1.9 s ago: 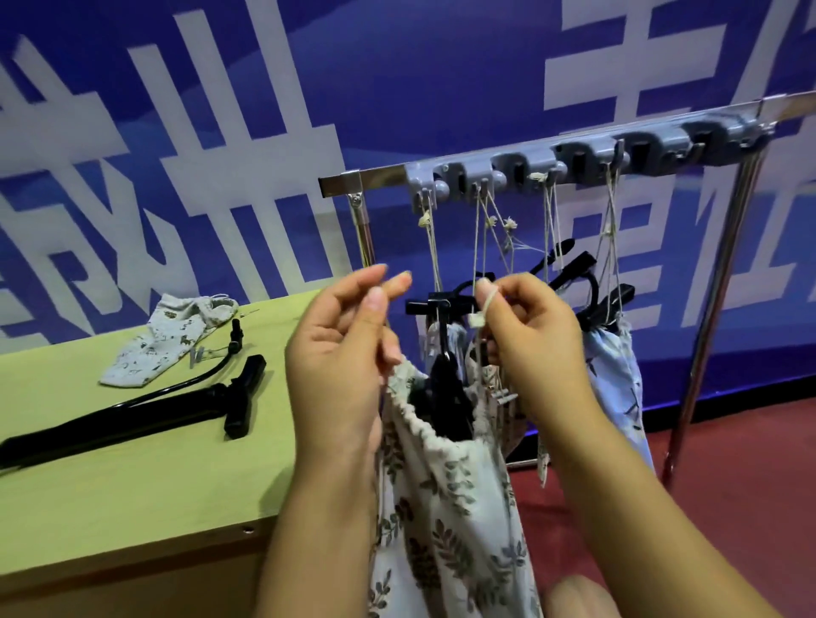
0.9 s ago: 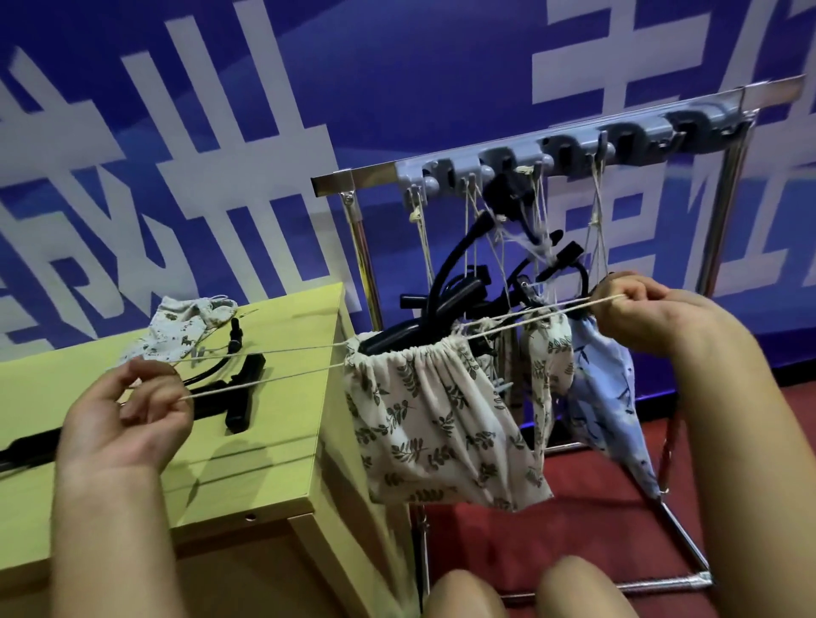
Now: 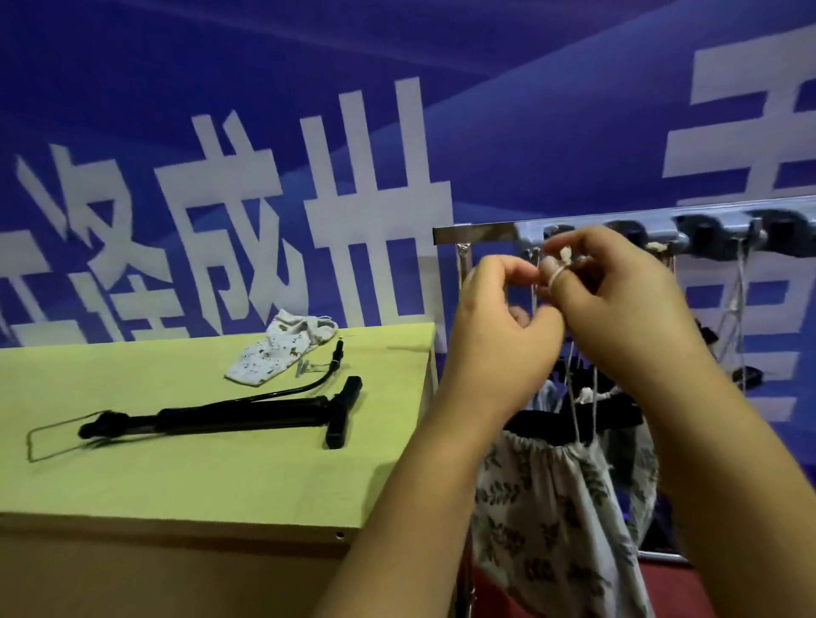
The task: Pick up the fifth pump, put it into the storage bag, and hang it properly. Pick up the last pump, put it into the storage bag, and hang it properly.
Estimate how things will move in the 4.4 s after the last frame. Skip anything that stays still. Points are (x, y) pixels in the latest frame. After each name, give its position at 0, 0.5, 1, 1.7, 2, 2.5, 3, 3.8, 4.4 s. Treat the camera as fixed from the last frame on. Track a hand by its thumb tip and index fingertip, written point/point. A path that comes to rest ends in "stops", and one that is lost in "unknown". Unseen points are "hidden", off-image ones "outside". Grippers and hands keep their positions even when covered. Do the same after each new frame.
leaf-print drawstring bag: (555, 529) (513, 559) (633, 473) (809, 437) (777, 421) (776, 439) hidden hidden hidden
black hand pump: (567, 423) (523, 452) (643, 372) outside (787, 355) (795, 383) hidden hidden hidden
black hand pump: (229, 415) (229, 415) (229, 415) (229, 415) (229, 415) (229, 415) (229, 415) (192, 407) (259, 367)
left hand: (551, 299)/(545, 273) (535, 284)/(532, 271) (769, 107)/(773, 83) outside (810, 220)/(815, 216) outside/(815, 255) (386, 355)/(382, 308) (226, 432)/(241, 397) (322, 362)/(347, 348)
right hand: (544, 254)/(539, 239) (605, 289)/(583, 285) (733, 183)/(718, 179) outside outside outside unknown

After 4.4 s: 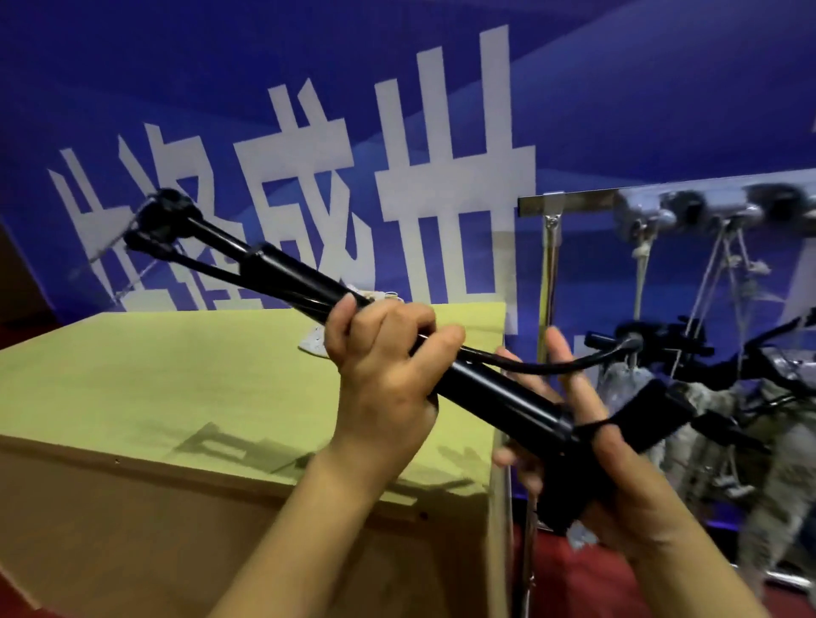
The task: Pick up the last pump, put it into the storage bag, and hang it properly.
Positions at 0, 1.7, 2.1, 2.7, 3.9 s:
black hand pump: (383, 342) (571, 403) outside (801, 596) (804, 573)
right hand: (575, 416)/(533, 340) outside/(784, 392) outside outside (690, 413)/(644, 421)

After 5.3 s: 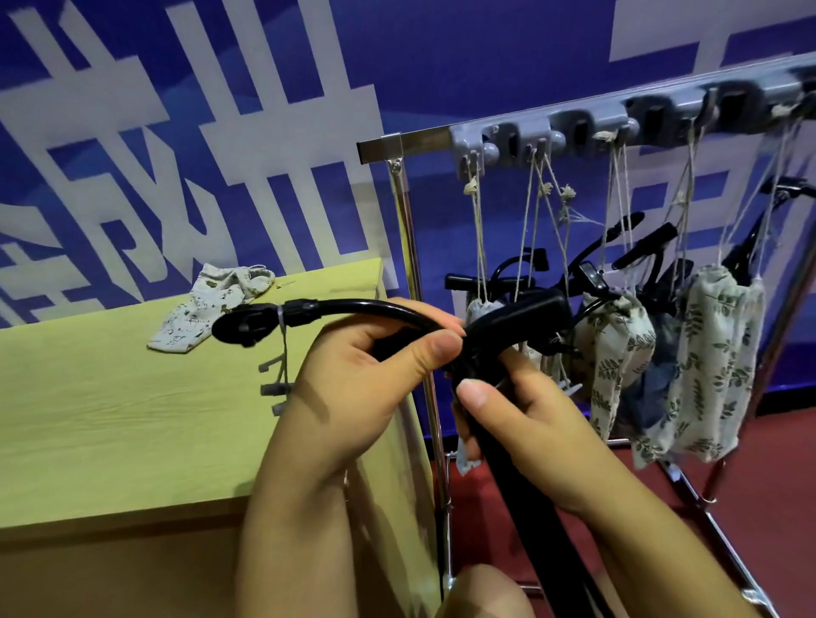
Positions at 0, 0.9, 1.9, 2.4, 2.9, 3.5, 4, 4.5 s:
black hand pump: (529, 503) (494, 470) (460, 452) (427, 388) (410, 371) (414, 438) (441, 516) (441, 487)
cat-print drawstring bag: (208, 307) (208, 307) (208, 307) (208, 307) (208, 307) (198, 340) (174, 388) (174, 388)
left hand: (458, 341)/(465, 335) (495, 316)/(514, 289) (356, 264)/(376, 259) (285, 294)/(291, 279) (288, 279)/(284, 283) (253, 345)/(262, 348) (299, 350)/(308, 343) (355, 351)/(372, 334)
right hand: (465, 392)/(449, 368) (436, 305)/(451, 290) (365, 263)/(370, 269) (379, 272)/(385, 275) (372, 289)/(377, 291) (353, 274)/(359, 279) (365, 279)/(360, 299) (359, 300)/(355, 319)

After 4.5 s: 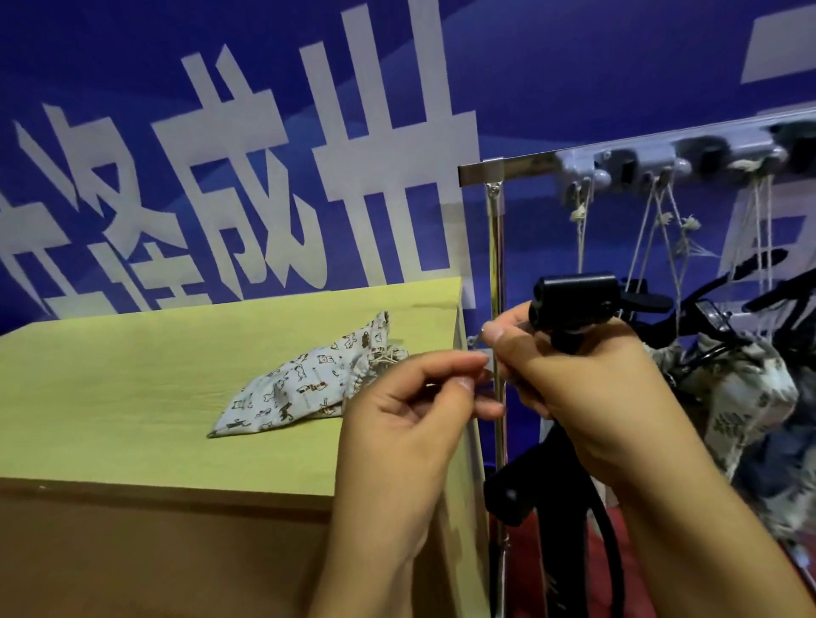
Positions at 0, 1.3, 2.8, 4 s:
black hand pump: (564, 529) (550, 526) (530, 531) (554, 548)
metal inflation needle: hidden (457, 388) (446, 348) (399, 450)
left hand: (472, 373)/(499, 359) (489, 402)/(490, 364) (486, 388)/(450, 338) (540, 390)/(556, 399)
right hand: (480, 323)/(478, 342) (473, 325)/(475, 325) (445, 332)/(449, 340) (597, 501)/(590, 335)

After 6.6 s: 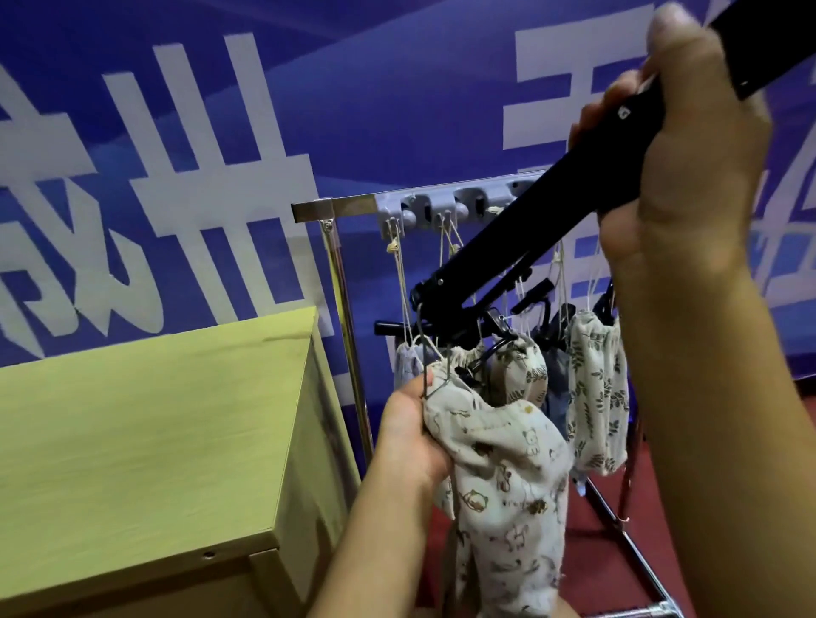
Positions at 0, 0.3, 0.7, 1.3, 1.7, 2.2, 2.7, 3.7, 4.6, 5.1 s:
black hand pump: hidden (619, 213) (539, 269) (569, 274) (485, 350) (507, 333) (418, 370) (444, 384) (410, 339) (442, 376)
cat-print drawstring bag: hidden (451, 467) (466, 518) (483, 483) (490, 498) (458, 430) (456, 458) (451, 523) (458, 524) (435, 502)

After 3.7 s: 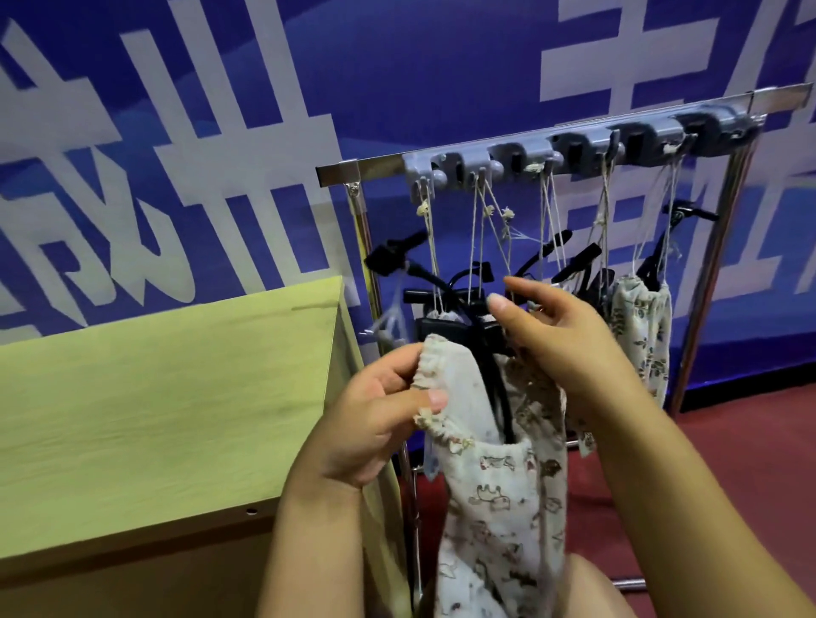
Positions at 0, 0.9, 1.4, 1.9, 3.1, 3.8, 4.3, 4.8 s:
black hand pump: (482, 350) (447, 303) (478, 343) (502, 336) (789, 250) (745, 253) (742, 239) (739, 223)
cat-print drawstring bag: (497, 491) (507, 493) (467, 470) (511, 447) (772, 309) (734, 307) (737, 288) (742, 268)
left hand: (447, 402)/(464, 357) (436, 384)/(447, 379) unknown
right hand: (485, 299)/(491, 283) (463, 309)/(468, 329) (606, 264)/(614, 269) (771, 257)/(785, 245) outside (747, 134)/(738, 146) unknown

